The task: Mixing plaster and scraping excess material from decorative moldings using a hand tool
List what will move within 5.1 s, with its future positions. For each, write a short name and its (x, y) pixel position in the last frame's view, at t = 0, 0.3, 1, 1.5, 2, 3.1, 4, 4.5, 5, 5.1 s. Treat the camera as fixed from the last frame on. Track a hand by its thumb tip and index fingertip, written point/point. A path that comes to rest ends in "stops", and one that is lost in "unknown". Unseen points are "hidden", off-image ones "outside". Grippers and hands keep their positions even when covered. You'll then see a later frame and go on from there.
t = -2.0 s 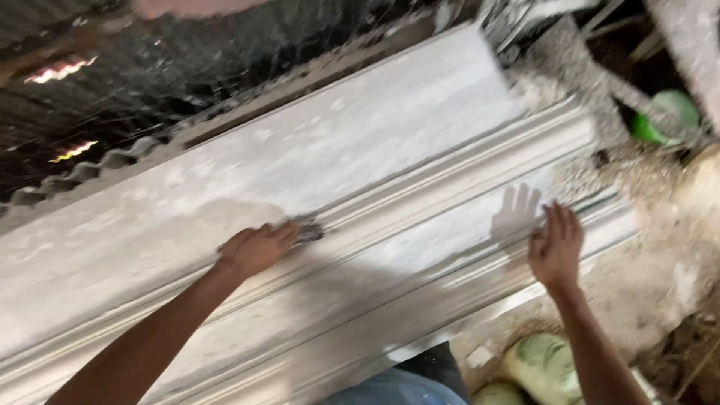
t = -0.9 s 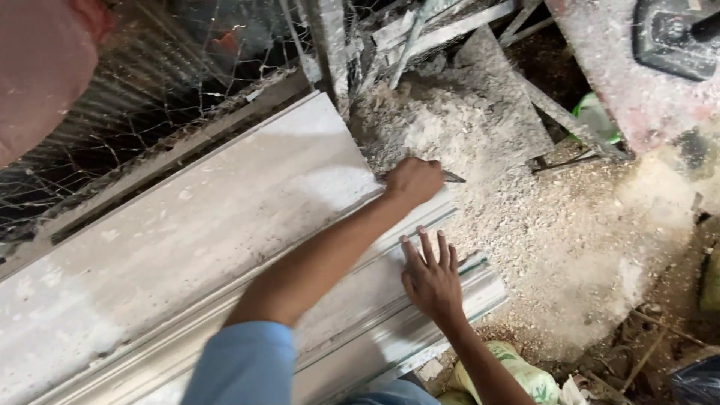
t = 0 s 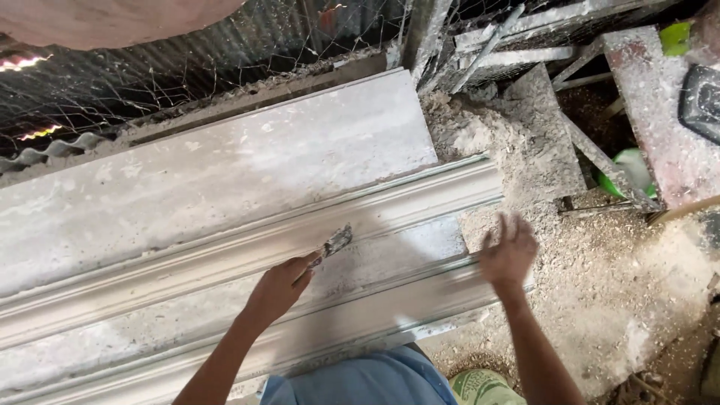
plaster-covered scraping knife: (328, 249) (377, 231) (416, 218) (438, 212) (462, 205) (449, 213) (491, 196) (366, 275) outside outside
left hand: (313, 273)/(320, 253) (353, 258)/(369, 244) (403, 248)/(412, 232) (419, 235)/(430, 222) (459, 219)/(445, 241) (437, 237)/(441, 219) (481, 227)/(484, 203) (357, 296)/(354, 277) outside outside
right hand: (489, 233)/(500, 213) (511, 236)/(520, 230) (514, 239)/(522, 228) (514, 239)/(523, 229) (513, 238)/(521, 229) (515, 240)/(522, 230) (516, 240)/(525, 231) (512, 244)/(525, 228) (339, 249)/(337, 228) (298, 264)/(294, 245)

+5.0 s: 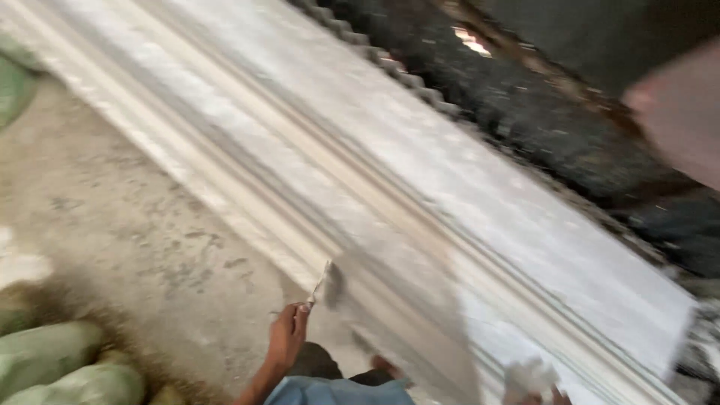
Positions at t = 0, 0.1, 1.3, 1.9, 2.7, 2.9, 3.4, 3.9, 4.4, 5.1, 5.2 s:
plaster-covered scraping knife: (318, 285) (301, 277) (129, 67) outside outside outside outside outside (135, 21) outside outside
left hand: (303, 308)/(306, 307) (287, 297)/(292, 302) (130, 81)/(127, 73) (147, 11)/outside outside outside outside outside (116, 30)/(129, 33) outside outside
right hand: (546, 389)/(564, 376) (511, 358)/(526, 345) (196, 70)/(202, 77) (192, 34)/(196, 20) (193, 34)/(197, 21) (192, 33)/(196, 20) (195, 35)/(199, 22) (197, 37)/(200, 24) (189, 29)/(197, 19) (185, 57)/(204, 50) (188, 90)/(207, 81)

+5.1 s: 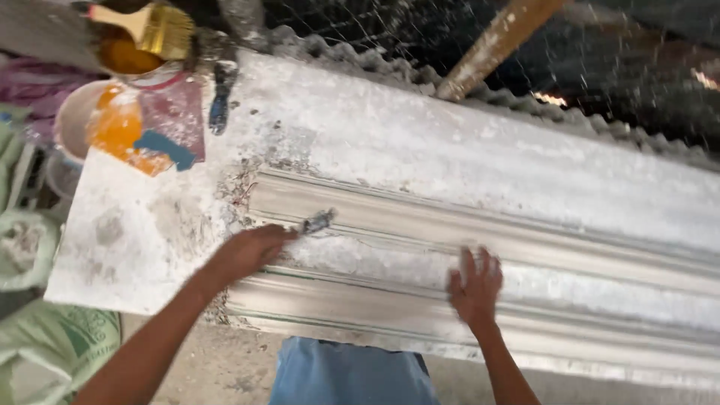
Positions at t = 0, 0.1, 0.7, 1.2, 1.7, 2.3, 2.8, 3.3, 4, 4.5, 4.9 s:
plaster-covered scraping knife: (309, 226) (306, 223) (389, 237) (471, 253) (597, 279) (647, 287) outside outside outside outside outside
left hand: (280, 251)/(296, 236) (274, 243)/(291, 236) (357, 258)/(374, 248) (446, 270)/(455, 265) (578, 293)/(584, 287) (628, 300)/(628, 295) outside outside outside outside outside
right hand: (455, 272)/(465, 249) (470, 299)/(488, 279) (477, 333)/(523, 325) (478, 333)/(527, 327) (529, 376)/(544, 339) (598, 354)/(634, 341) (672, 380)/(666, 371) outside outside outside outside

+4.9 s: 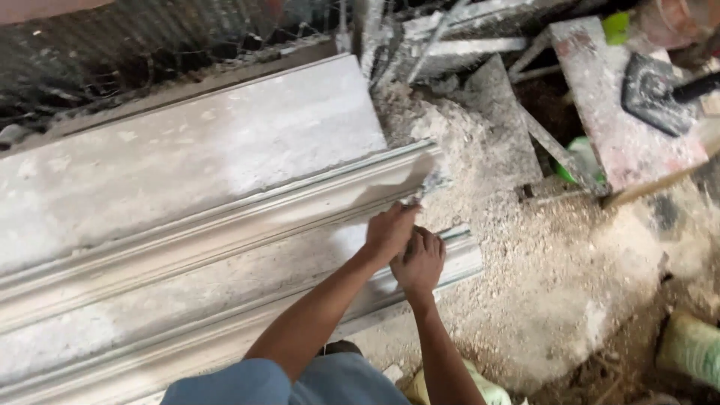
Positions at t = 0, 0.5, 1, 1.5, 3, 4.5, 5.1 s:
plaster-covered scraping knife: (424, 190) (189, 338) outside outside outside outside outside
left hand: (408, 225)/(415, 207) (196, 366)/(185, 343) outside outside outside outside outside

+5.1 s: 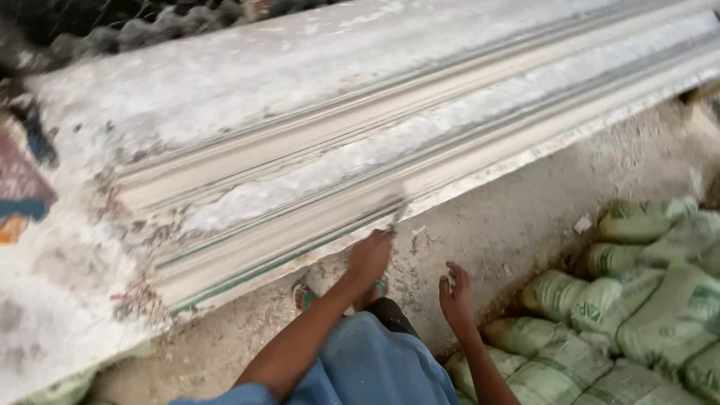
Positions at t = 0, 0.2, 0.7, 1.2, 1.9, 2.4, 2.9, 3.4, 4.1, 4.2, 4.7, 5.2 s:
plaster-covered scraping knife: (396, 218) (364, 230) (496, 172) (516, 164) (613, 111) (713, 73) (696, 79) outside outside outside outside outside
left hand: (386, 248)/(394, 238) (355, 257)/(364, 246) (488, 193)/(489, 187) (512, 187)/(509, 182) (610, 125)/(602, 121) outside/(694, 90) (703, 88)/(690, 89) outside outside outside outside outside
right hand: (444, 277)/(446, 263) (451, 287)/(450, 275) (499, 235)/(490, 229) (578, 217)/(563, 213) (641, 161)/(623, 164) (701, 126)/(678, 130) outside/(711, 118) outside outside/(719, 74) outside outside outside

